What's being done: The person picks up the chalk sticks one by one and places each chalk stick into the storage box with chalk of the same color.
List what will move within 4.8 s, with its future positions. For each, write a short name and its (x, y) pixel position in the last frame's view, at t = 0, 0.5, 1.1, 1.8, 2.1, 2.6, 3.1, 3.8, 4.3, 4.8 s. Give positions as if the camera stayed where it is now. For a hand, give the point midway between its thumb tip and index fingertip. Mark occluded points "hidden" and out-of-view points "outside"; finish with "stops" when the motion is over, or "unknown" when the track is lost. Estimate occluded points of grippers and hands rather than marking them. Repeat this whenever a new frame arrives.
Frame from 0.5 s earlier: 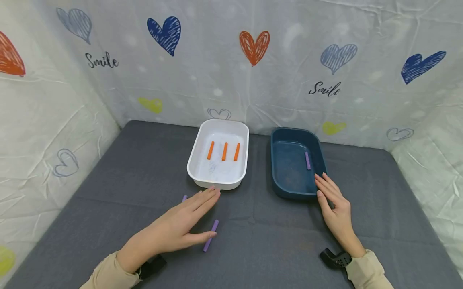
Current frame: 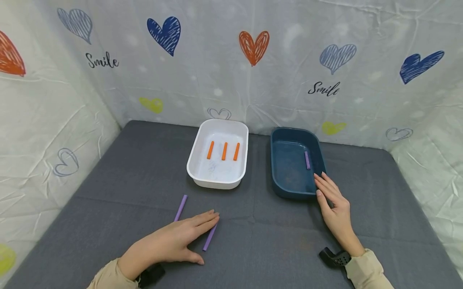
purple chalk stick: (210, 237) (211, 236) (221, 232) (239, 217) (248, 206) (257, 188) (269, 174) (285, 161) (292, 158) (298, 158)
left hand: (201, 236) (201, 234) (211, 229) (228, 214) (236, 205) (245, 188) (257, 174) (272, 161) (280, 159) (285, 158)

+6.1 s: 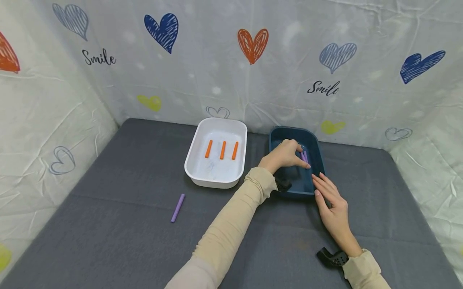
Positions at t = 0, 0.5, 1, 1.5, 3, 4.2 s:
purple chalk stick: (302, 157) (298, 161) hidden hidden (292, 159) (292, 159)
left hand: (290, 158) (286, 166) (280, 165) (279, 164) (283, 153) (239, 182)

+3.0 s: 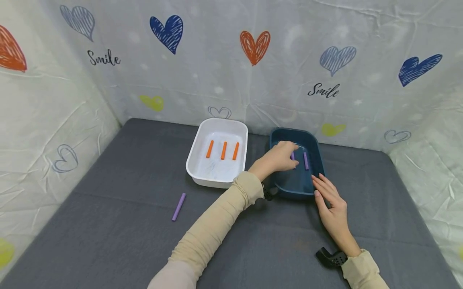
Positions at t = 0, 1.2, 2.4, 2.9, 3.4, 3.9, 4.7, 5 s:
purple chalk stick: (179, 206) (179, 206) (179, 206) (178, 208) (180, 207) (184, 207) (199, 203) (205, 201)
left hand: (283, 154) (240, 181) (174, 210) (170, 207) (171, 206) (174, 206) (189, 202) (196, 199)

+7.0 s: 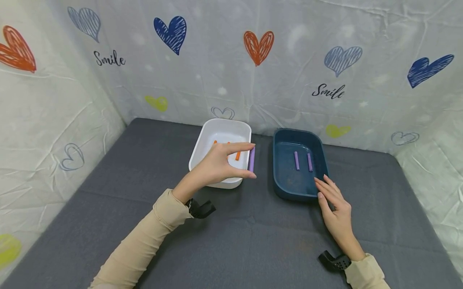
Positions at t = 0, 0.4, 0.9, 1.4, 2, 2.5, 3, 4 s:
purple chalk stick: (252, 159) (259, 155) (274, 154) (283, 153) (289, 150) hidden hidden hidden
left hand: (241, 160) (248, 156) (262, 155) (272, 153) (277, 154) (278, 155) (275, 158) (273, 164)

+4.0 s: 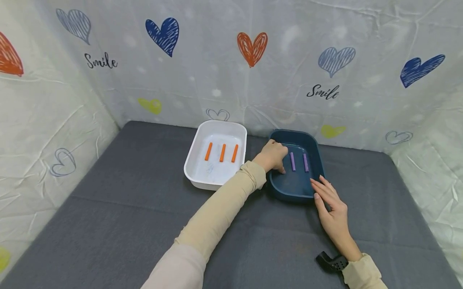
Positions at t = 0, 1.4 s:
left hand: (269, 165) (276, 150)

